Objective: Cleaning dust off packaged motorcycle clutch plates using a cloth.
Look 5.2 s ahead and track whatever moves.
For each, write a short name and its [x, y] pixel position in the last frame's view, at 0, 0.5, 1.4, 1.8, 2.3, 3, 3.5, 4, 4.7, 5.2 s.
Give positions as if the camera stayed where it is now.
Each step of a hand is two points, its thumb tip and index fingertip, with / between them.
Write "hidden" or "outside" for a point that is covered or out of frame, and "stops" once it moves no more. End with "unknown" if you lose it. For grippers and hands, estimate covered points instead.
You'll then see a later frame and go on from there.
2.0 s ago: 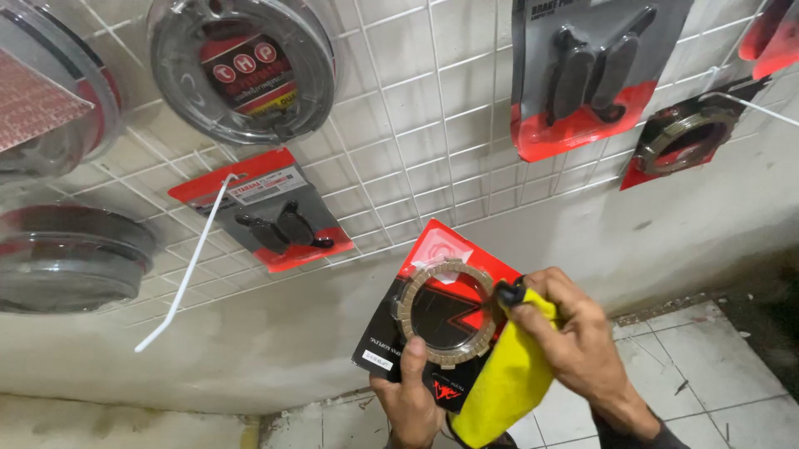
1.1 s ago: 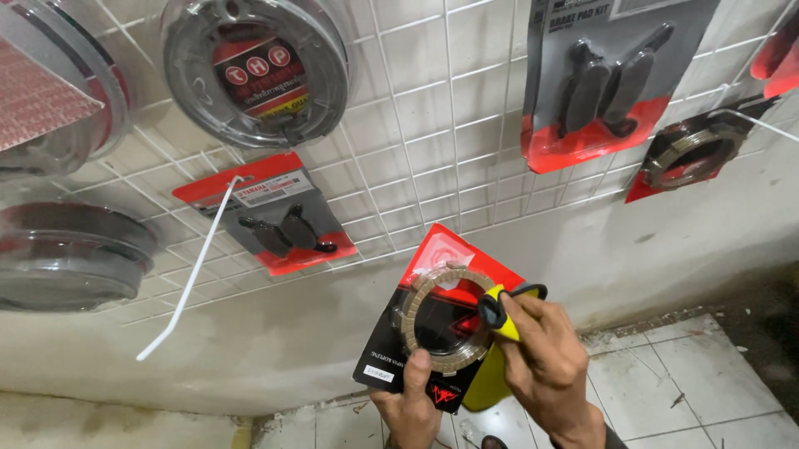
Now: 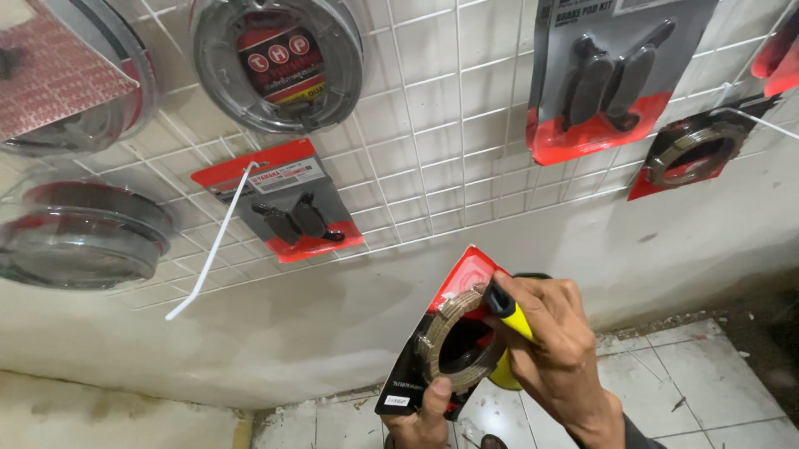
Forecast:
clutch plates in red and black package: [457, 337] [442, 320] [446, 309] [453, 307] [464, 305] [464, 305] [459, 302] [475, 296] [464, 298] [460, 308]
yellow cloth with dark edging: [512, 327] [513, 328] [510, 376] [511, 372] [491, 352] [514, 359] [522, 362] [511, 369] [511, 382] [540, 343]
left hand: [443, 384]/[429, 338] [416, 361]/[404, 331] [413, 336]/[419, 312] [422, 326]/[431, 311] [440, 322]/[453, 316] [417, 317]/[427, 320] [421, 310]/[430, 295] [428, 305]/[459, 333] [430, 337]/[412, 306] [406, 331]/[423, 320]
right hand: [501, 328]/[494, 279] [508, 331]/[499, 301] [511, 354]/[499, 339] [520, 360]/[492, 327] [496, 360]/[480, 336] [519, 363]/[512, 333] [519, 349]/[504, 340] [510, 322]/[498, 305] [519, 345]/[515, 335] [556, 310]/[546, 297]

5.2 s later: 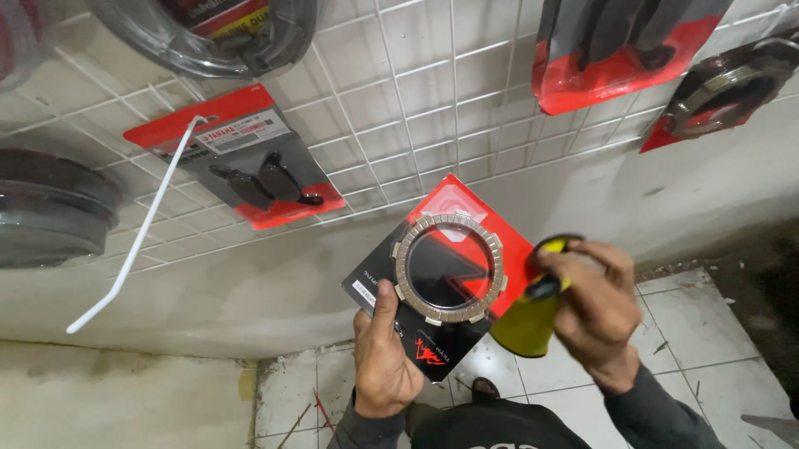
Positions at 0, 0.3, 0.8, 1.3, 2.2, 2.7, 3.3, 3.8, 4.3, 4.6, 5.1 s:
clutch plates in red and black package: [446, 273] [457, 288] [440, 227] [364, 265] [374, 344] [351, 324] [340, 314] [331, 298] [330, 284] [336, 278] [344, 297]
yellow cloth with dark edging: [531, 312] [540, 298] [478, 315] [500, 270] [401, 320] [401, 315] [413, 320] [371, 329] [385, 345] [372, 339] [402, 283]
left hand: [387, 299]/[406, 286] [397, 294]/[427, 294] [471, 364]/[444, 334] [357, 292]/[368, 279] [389, 347]/[390, 328] [362, 357]/[365, 339] [337, 336]/[343, 297] [311, 309]/[322, 277] [320, 309]/[332, 284] [327, 306]/[339, 272] [334, 308]/[332, 265]
right hand: [551, 276]/[541, 262] [530, 297]/[529, 249] [502, 263]/[491, 245] [523, 206]/[510, 195] [355, 292]/[324, 243] [397, 187]/[418, 154] [405, 268]/[407, 251] [386, 341]/[351, 335] [386, 310]/[334, 295] [370, 309]/[326, 300] [415, 250]/[365, 224]

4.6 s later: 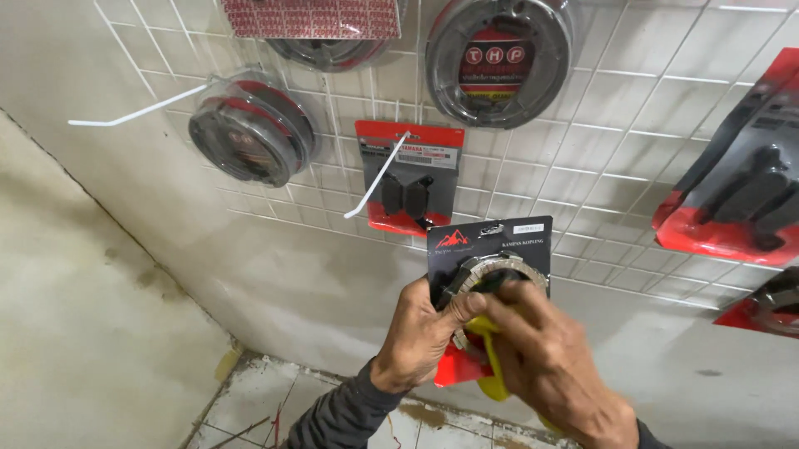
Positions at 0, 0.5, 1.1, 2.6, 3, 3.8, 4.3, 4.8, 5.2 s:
clutch plates in red and black package: [492, 287] [481, 307] [457, 310] [479, 261] [474, 240] [524, 250] [550, 246] [551, 281] [593, 280]
yellow cloth with dark edging: [491, 349] [537, 316] [505, 335] [509, 323] [521, 319] [561, 295] [593, 327] [622, 332] [675, 297]
left hand: [482, 303]/[489, 285] [474, 310]/[479, 279] [474, 330]/[461, 326] [469, 287]/[475, 267] [462, 271]/[469, 222] [524, 279]/[533, 246] [539, 277]/[522, 225] [560, 313]/[539, 256] [600, 311]/[584, 267]
right hand: [493, 327]/[472, 300] [553, 297]/[535, 259] [493, 277]/[502, 271] [546, 258]/[564, 242] [576, 255]/[588, 235] [569, 271]/[610, 243] [638, 291]/[654, 278] [620, 308]/[669, 270] [661, 291]/[698, 270]

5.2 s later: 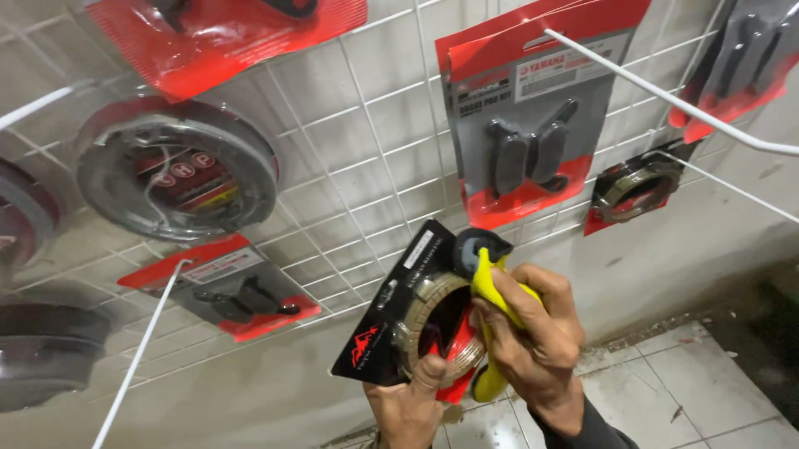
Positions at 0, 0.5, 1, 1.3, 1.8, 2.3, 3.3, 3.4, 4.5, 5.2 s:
clutch plates in red and black package: [427, 322] [452, 329] [380, 343] [344, 363] [326, 381] [327, 389] [406, 385] [409, 387] [393, 387] [403, 406]
yellow cloth with dark edging: [492, 306] [481, 378] [421, 419] outside [406, 428] [372, 442] [430, 433] [458, 418] [446, 380] [447, 435]
left hand: [443, 352]/[416, 311] [443, 354]/[452, 342] [368, 370]/[381, 349] [282, 390]/[341, 363] [271, 383]/[317, 387] [272, 375]/[303, 410] [352, 371]/[381, 365] [360, 372]/[379, 370] [350, 375]/[366, 367] [360, 373]/[376, 371]
right hand: [483, 300]/[493, 275] [487, 392]/[474, 375] [427, 410]/[408, 382] [389, 419]/[359, 398] [417, 422]/[407, 431] [391, 435]/[370, 444] outside/[427, 438] [483, 409]/[453, 399] [451, 407]/[428, 392] outside

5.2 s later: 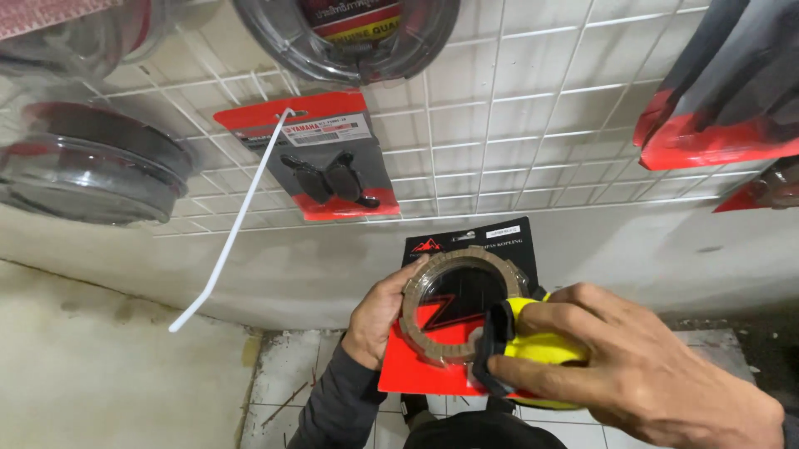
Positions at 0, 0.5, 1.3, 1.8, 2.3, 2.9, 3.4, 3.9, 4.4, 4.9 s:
clutch plates in red and black package: [459, 306] [456, 312] [454, 327] [456, 314] [463, 307] [459, 288] [455, 279] [452, 284] [453, 271] [450, 262]
yellow cloth with dark edging: [531, 347] [534, 340] [551, 302] [521, 367] [531, 332] [476, 299] [441, 389] [496, 352] [496, 382] [466, 381]
left hand: [421, 261]/[440, 265] [412, 262]/[429, 271] [402, 275]/[393, 290] [414, 303]/[413, 314] [431, 321]/[438, 336] [430, 292]/[447, 311] [419, 275]/[426, 304] [415, 276]/[424, 313] [417, 274]/[416, 322] [417, 279]/[417, 318]
right hand: [540, 384]/[496, 366] [550, 366]/[513, 352] [569, 293]/[532, 261] [540, 327]/[512, 290] [565, 292]/[551, 265] [464, 325]/[452, 304] [463, 363]/[441, 330] [488, 316]/[471, 280] [478, 347]/[448, 319] [473, 349]/[441, 313]

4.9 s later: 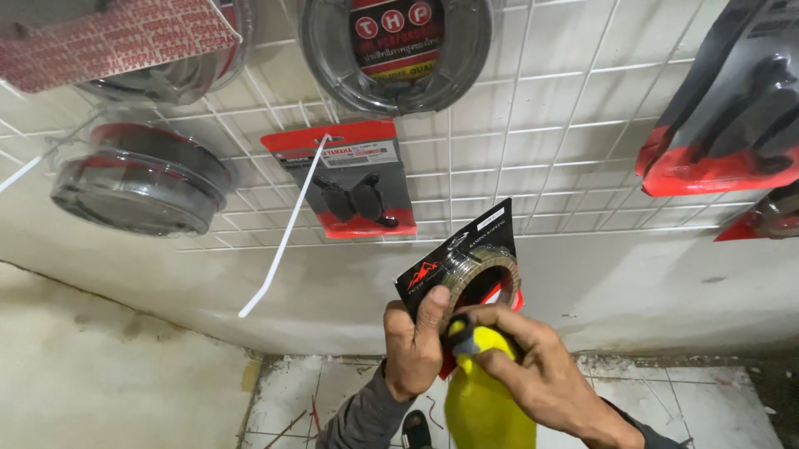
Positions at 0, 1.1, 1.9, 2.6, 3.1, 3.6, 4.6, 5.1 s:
clutch plates in red and black package: [469, 279] [472, 296] [467, 273] [501, 274] [476, 287] [493, 273] [469, 314] [469, 322]
yellow cloth with dark edging: [484, 393] [502, 348] [469, 384] [511, 343] [490, 283] [447, 318] [512, 337] [523, 340]
left hand: [440, 295]/[437, 331] [444, 289]/[463, 306] [443, 269]/[468, 299] [518, 379]/[493, 277] [464, 305]/[484, 301] [470, 337]/[474, 306] [436, 319]/[458, 333] [434, 328]/[456, 338]
right hand: [490, 363]/[460, 327] [503, 315]/[496, 278] [470, 354]/[472, 312] [509, 318]/[505, 298] [512, 292]/[482, 262] [470, 315]/[438, 297] [529, 291]/[512, 264] [534, 289]/[510, 249]

